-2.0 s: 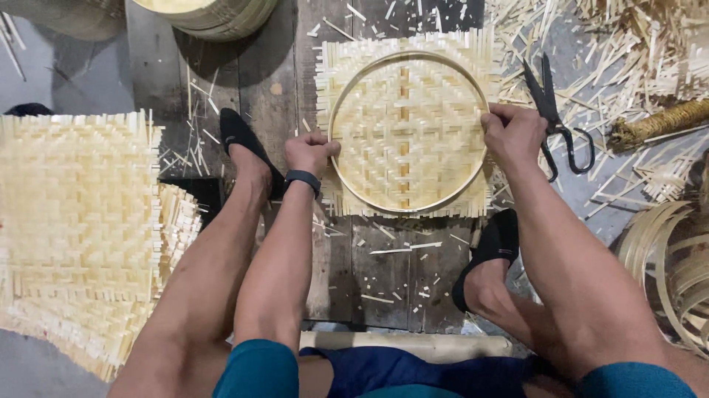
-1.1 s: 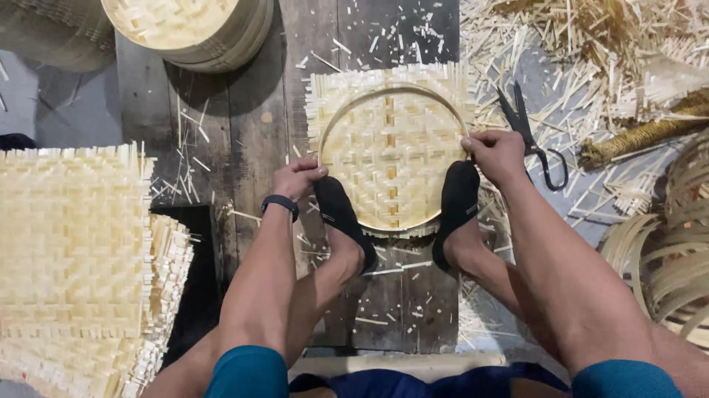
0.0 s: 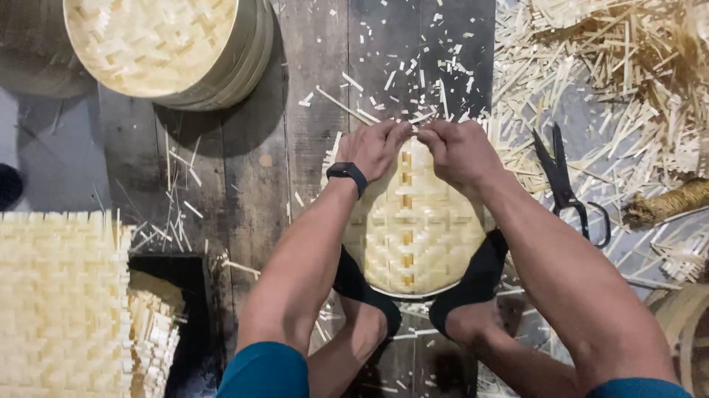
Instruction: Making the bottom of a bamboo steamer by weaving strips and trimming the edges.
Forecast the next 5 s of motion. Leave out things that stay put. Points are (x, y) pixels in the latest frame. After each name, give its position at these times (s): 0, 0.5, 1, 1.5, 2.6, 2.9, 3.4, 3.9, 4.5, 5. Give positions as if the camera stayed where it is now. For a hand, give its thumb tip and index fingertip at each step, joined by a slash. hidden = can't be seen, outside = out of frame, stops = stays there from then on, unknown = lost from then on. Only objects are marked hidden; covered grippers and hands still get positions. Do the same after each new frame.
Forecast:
thin bamboo hoop: (412, 213) (417, 216) (402, 221) (397, 183) (422, 234) (411, 252) (412, 244) (413, 247) (416, 251) (414, 258)
woven bamboo mat: (412, 213) (415, 216) (401, 220) (397, 181) (423, 225) (409, 246) (413, 238) (413, 243) (416, 252) (415, 258)
black scissors: (565, 191) (565, 191) (565, 191) (565, 191) (565, 191) (545, 213) (537, 251) (497, 226) (490, 213) (477, 209)
round wooden mold: hidden hidden hidden hidden (423, 236) (412, 254) (414, 246) (415, 248) (418, 253) (415, 259)
left hand: (409, 123)/(400, 133) (405, 128)/(388, 145) (347, 149)/(344, 165) (294, 197)/(295, 196) (317, 211)/(334, 206) (389, 218)/(335, 215) (458, 247)/(428, 205) (456, 250)/(430, 206) (452, 271)/(444, 217) (439, 288)/(454, 237)
right hand: (423, 133)/(419, 135) (466, 141)/(462, 158) (459, 144)/(456, 159) (634, 163)/(646, 172) (521, 232)/(496, 231) (530, 247)/(549, 237) (529, 276)/(540, 273) (518, 256)/(537, 250) (508, 242)/(536, 234) (498, 235)/(529, 218)

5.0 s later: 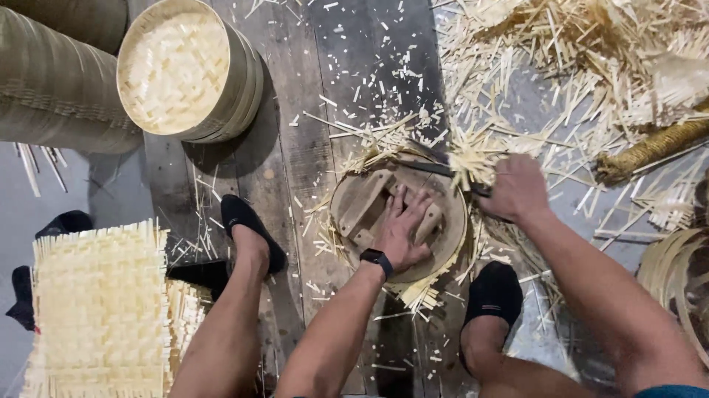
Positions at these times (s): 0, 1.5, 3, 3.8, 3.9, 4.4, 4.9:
thin bamboo hoop: (399, 222) (390, 221) (381, 223) (379, 227) (379, 227) (374, 225) (378, 221)
woven bamboo mat: (399, 222) (390, 221) (381, 221) stops
round wooden mold: (399, 222) (390, 221) (381, 223) (379, 227) (379, 227) (374, 225) (378, 221)
left hand: (425, 247)/(429, 196) (426, 251)/(400, 202) (428, 218)/(377, 182) (408, 262)/(403, 203) (407, 265)/(409, 206) (422, 227)/(380, 201) (420, 241)/(392, 205)
right hand: (480, 194)/(508, 174) (468, 208)/(501, 193) (472, 200)/(501, 185) (489, 202)/(501, 191) (485, 202)/(502, 188) (475, 204)/(503, 197) (484, 195)/(500, 188)

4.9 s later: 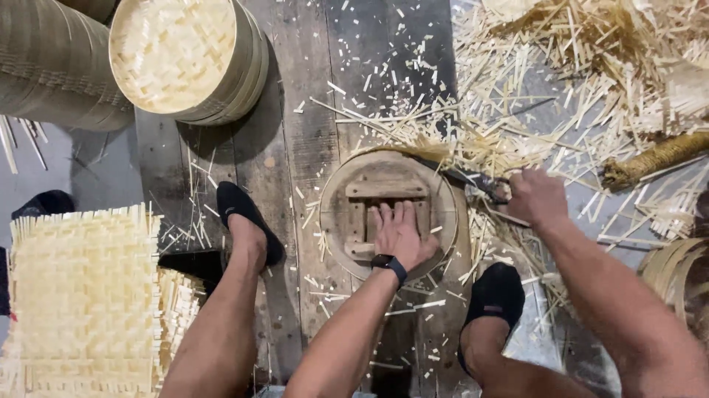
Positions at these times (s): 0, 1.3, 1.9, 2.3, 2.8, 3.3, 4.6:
thin bamboo hoop: (389, 216) (392, 219) (395, 220) (404, 224) (400, 226) (395, 224) (405, 211)
black scissors: (474, 180) (462, 179) (471, 161) (556, 158) (564, 166) stops
round wooden mold: (389, 216) (392, 219) (395, 220) (404, 225) (403, 228) (393, 226) (404, 212)
left hand: (431, 238)/(404, 200) (410, 271)/(415, 223) (395, 279)/(417, 233) (411, 163)/(404, 170) (439, 168)/(429, 167) (343, 181)/(340, 181) (374, 261)/(374, 260)
right hand: (499, 195)/(516, 188) (492, 201)/(506, 189) (503, 189)/(518, 184) (539, 204)/(569, 189) (460, 223)/(466, 229) (450, 254)/(454, 253) (464, 240)/(474, 244)

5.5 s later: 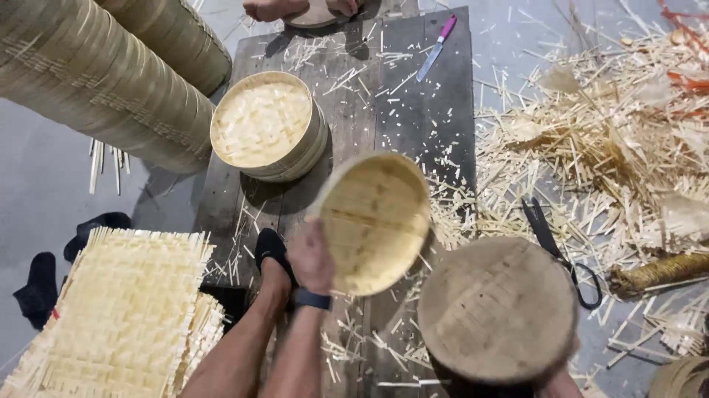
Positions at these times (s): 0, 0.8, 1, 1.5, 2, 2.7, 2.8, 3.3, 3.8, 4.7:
thin bamboo hoop: (371, 223) (410, 261) (409, 258) (334, 144) (242, 109) (259, 116) stops
woven bamboo mat: (371, 223) (410, 261) (409, 261) (334, 144) (242, 112) (260, 118) stops
round wooden mold: (497, 310) (416, 268) stops
woven bamboo mat: (131, 304) (131, 304) (131, 304) (131, 304) (131, 304) (131, 304) (131, 304) (121, 299) (102, 297) (429, 277)
left hand: (315, 221)/(318, 221) (451, 286)/(428, 261) (456, 320)/(455, 292) (325, 209)/(326, 210) (270, 156)/(276, 148) (244, 247)/(201, 207) (234, 297)/(180, 265) (201, 299)/(150, 291) (63, 291)/(66, 301) (369, 269)/(348, 260)
right hand: (541, 275)/(509, 262) (477, 338)/(475, 338) (472, 338)/(478, 345) (479, 337)/(486, 345) (486, 342)/(493, 343) (490, 335)/(499, 338) (487, 334)/(494, 336) (473, 336)/(484, 340) (468, 335)/(479, 344) (494, 298)/(505, 293)

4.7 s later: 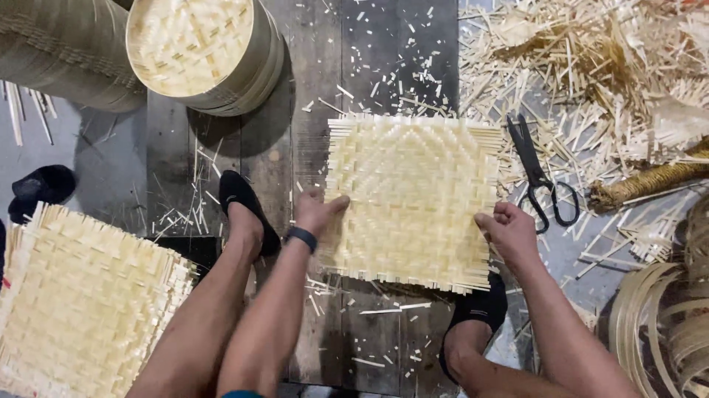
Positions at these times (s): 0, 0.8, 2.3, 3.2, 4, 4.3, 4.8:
woven bamboo mat: (411, 202) (447, 180) (427, 191) (421, 183) stops
thin bamboo hoop: hidden hidden outside (434, 152) (419, 182) (420, 186) (428, 184)
left hand: (348, 200)/(325, 194) (392, 225)/(386, 225) (396, 154)/(377, 129) (321, 143)/(328, 156) (351, 189)/(344, 181) (351, 195)/(346, 191) (359, 195)/(352, 190)
right hand: (478, 218)/(488, 211) (409, 231)/(409, 196) outside (537, 103)/(524, 142) (489, 183)/(496, 179) (493, 186)/(499, 183) (500, 183)/(507, 179)

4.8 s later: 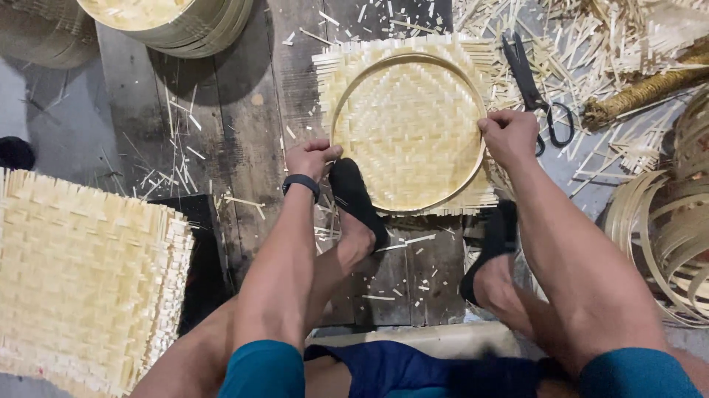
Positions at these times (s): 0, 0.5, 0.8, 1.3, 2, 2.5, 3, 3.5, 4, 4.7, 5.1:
black scissors: (533, 98) (533, 98) (533, 98) (533, 98) (533, 98) (533, 98) (533, 98) (533, 98) (533, 98) (533, 98) (509, 133)
woven bamboo mat: (407, 125) (407, 125) (411, 112) (410, 117) (404, 138) (401, 140) (397, 151) (393, 132) (386, 146) stops
thin bamboo hoop: (408, 133) (404, 136) (412, 130) (410, 139) (403, 145) (403, 146) (398, 153) (393, 135) (385, 148) stops
left hand: (338, 149)/(330, 145) (333, 141)/(327, 137) (392, 59)/(386, 42) (402, 46)/(399, 48) (397, 51)/(383, 74) (346, 47)/(336, 47) (322, 97)/(321, 122) (310, 116)/(304, 126) (311, 134)/(325, 134) (344, 127)/(315, 129) (431, 138)/(388, 100)
right hand: (483, 122)/(489, 118) (478, 122)/(483, 114) (381, 202)/(383, 151) (419, 63)/(422, 31) (446, 58)/(450, 92) (377, 36)/(374, 50) (338, 76)/(357, 74) (555, 120)/(562, 119) (461, 116)/(441, 132) (494, 136)/(502, 130) (508, 167)/(521, 156)

